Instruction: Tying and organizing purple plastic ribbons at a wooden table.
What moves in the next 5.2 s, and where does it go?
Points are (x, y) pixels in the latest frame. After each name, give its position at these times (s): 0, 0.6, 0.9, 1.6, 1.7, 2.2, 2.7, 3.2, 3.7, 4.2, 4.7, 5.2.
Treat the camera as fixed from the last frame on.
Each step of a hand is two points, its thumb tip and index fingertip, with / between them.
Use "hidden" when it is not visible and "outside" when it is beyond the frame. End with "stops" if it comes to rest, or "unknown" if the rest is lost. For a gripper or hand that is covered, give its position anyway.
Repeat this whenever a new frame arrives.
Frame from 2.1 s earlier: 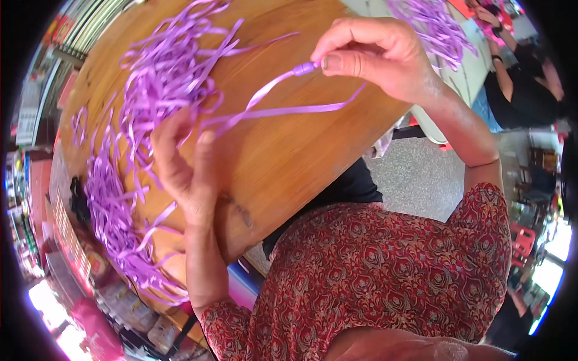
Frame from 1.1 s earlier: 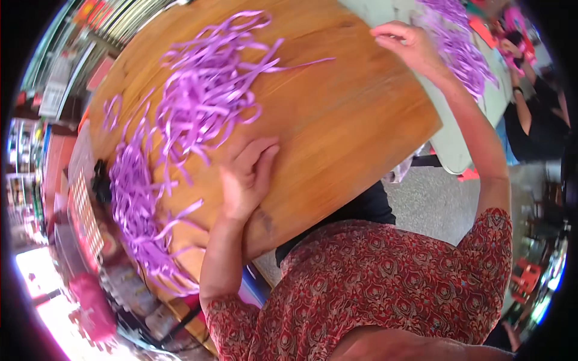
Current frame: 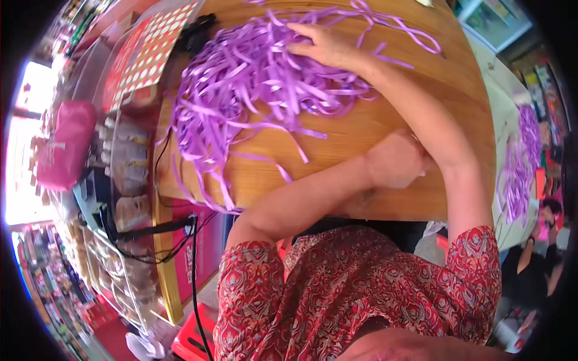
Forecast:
purple ribbon with bead: hidden hidden (203, 63) (394, 97) (411, 82) (438, 134) (414, 85) (422, 111) (450, 121) (449, 125) (449, 129) (456, 125)
left hand: (420, 171)/(421, 160) (425, 168)/(433, 159) (424, 166)/(429, 160) (431, 162)/(429, 156) (432, 150)/(434, 147) (414, 104)/(412, 71) (386, 73)/(389, 77) (418, 95)/(430, 78) (443, 117)/(439, 118) (444, 120)/(439, 118) (447, 127)/(445, 125) (444, 121)/(443, 115)
right hand: (289, 49)/(290, 26) (221, 101)/(226, 78) (216, 41)/(223, 43) outside (445, 18)/(437, 16) (455, 104)/(441, 103) (464, 106)/(455, 103) (466, 120)/(457, 107) (466, 121)/(461, 111) (474, 138)/(473, 124) (456, 135)/(457, 128) (466, 144)/(462, 126)

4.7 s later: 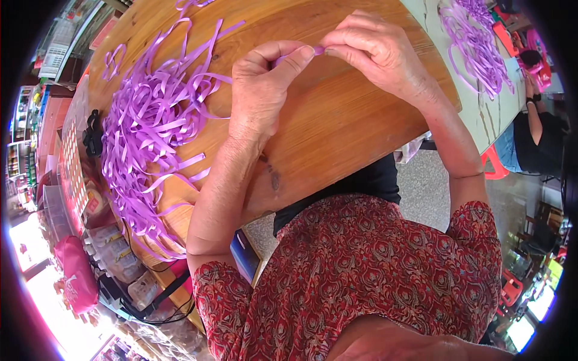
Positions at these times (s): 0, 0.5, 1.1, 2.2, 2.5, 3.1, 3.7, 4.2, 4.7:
purple ribbon with bead: (317, 51) (315, 41) (305, 44) (306, 52) (298, 43) (292, 52) (293, 43) stops
left hand: (309, 51)/(308, 50) (299, 49)/(295, 42) (313, 54)/(307, 45) (308, 54)/(310, 57) (299, 49)/(299, 44) (296, 53)/(296, 52) (294, 48)/(292, 47) (297, 49)/(295, 42) (288, 46)/(294, 41)
right hand: (334, 48)/(328, 41) (345, 52)/(322, 36) (322, 54)/(312, 42) (328, 55)/(310, 38) (317, 41)/(308, 27) (306, 44)/(295, 40) (310, 45)/(309, 33) (310, 35)/(306, 41) (309, 38)/(303, 41)

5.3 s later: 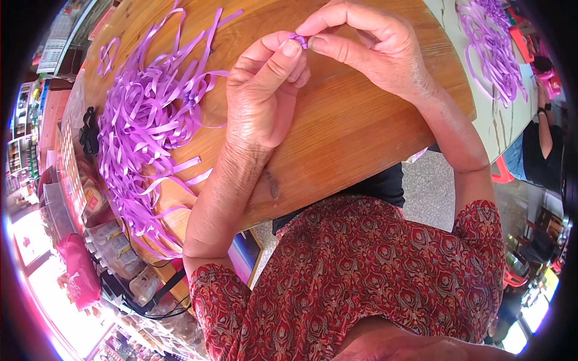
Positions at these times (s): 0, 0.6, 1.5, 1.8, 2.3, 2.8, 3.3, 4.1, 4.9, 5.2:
purple ribbon with bead: (299, 41) (305, 42) (315, 38) (311, 36) (320, 45) (315, 51) (303, 40) (315, 42) (293, 71) (365, 26)
left hand: (291, 46)/(297, 37) (299, 51)/(302, 40) (311, 54)/(305, 36) (307, 54)/(304, 39) (310, 55)/(312, 43) (307, 50)/(311, 56) (288, 43)/(299, 50) (302, 42)/(309, 56) outside (61, 112)/(66, 101)
right hand: (326, 46)/(322, 40) (326, 37)/(336, 37) (339, 42)/(339, 37) (335, 36)/(332, 29) (326, 57)/(306, 28) (334, 50)/(335, 39) (335, 46)/(330, 22) (336, 44)/(338, 35) (307, 102)/(293, 94) (362, 36)/(351, 37)

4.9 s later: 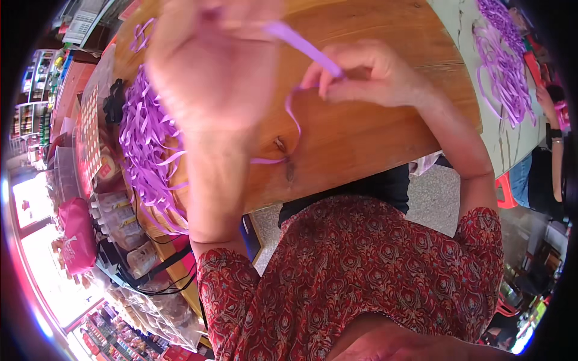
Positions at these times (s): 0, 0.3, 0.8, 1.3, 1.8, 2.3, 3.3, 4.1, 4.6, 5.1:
purple ribbon with bead: (325, 63) (384, 37) (380, 28) (375, 37) (372, 58) (366, 77) (376, 41) (379, 26) (381, 30) (385, 26)
left hand: outside (108, 63)/(116, 55) (126, 90)/(132, 81) (146, 83)/(137, 78) (273, 24)/(268, 8) (379, 44)/(386, 58) (352, 30)/(352, 11) (371, 24)/(366, 25) (372, 28)/(367, 26) (374, 28)/(373, 24)
right hand: (330, 96)/(319, 88) (382, 46)/(372, 47) (402, 32)/(381, 30) (396, 39)/(381, 33) (391, 50)/(378, 44) (393, 45)/(379, 32) (390, 47)/(383, 33) (424, 24)/(425, 10) (401, 37)/(401, 25) (398, 34)/(385, 27)

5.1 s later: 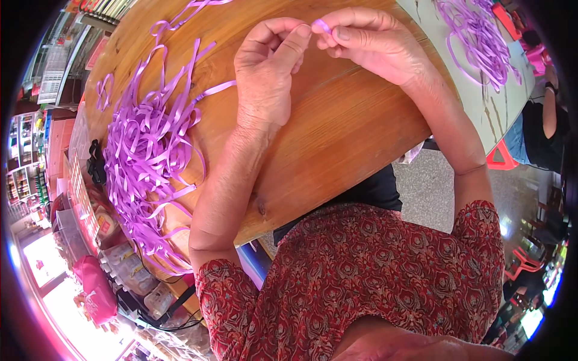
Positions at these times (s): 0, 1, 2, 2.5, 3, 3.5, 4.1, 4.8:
purple ribbon with bead: (319, 26) (310, 25) (225, 88) (224, 94) (317, 37) (319, 36) (318, 38) (331, 35)
left hand: (307, 33)/(306, 28) (318, 38)/(315, 31) (309, 48)/(308, 47) (316, 43)/(314, 40) (322, 44)/(317, 38) (311, 39)/(319, 34) (305, 34)/(311, 33) (318, 42)/(326, 35)
right hand: (337, 31)/(319, 27) (338, 30)/(321, 21) (341, 60)/(322, 39) (340, 33)/(341, 26) (338, 34)/(335, 31) (335, 30)/(327, 31) (337, 33)/(332, 25) (352, 39)/(351, 34)

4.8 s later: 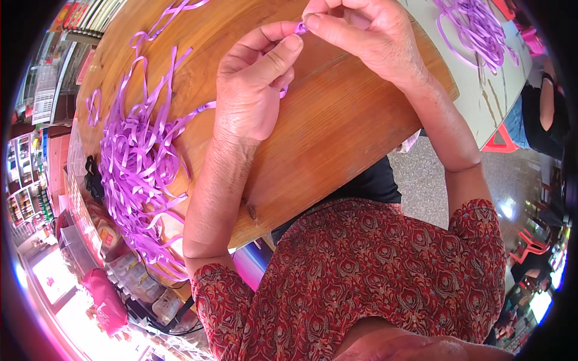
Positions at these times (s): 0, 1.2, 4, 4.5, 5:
purple ribbon with bead: (300, 29) (212, 107) (159, 147) stops
right hand: (322, 30)/(320, 25) (317, 24)/(309, 18) unknown

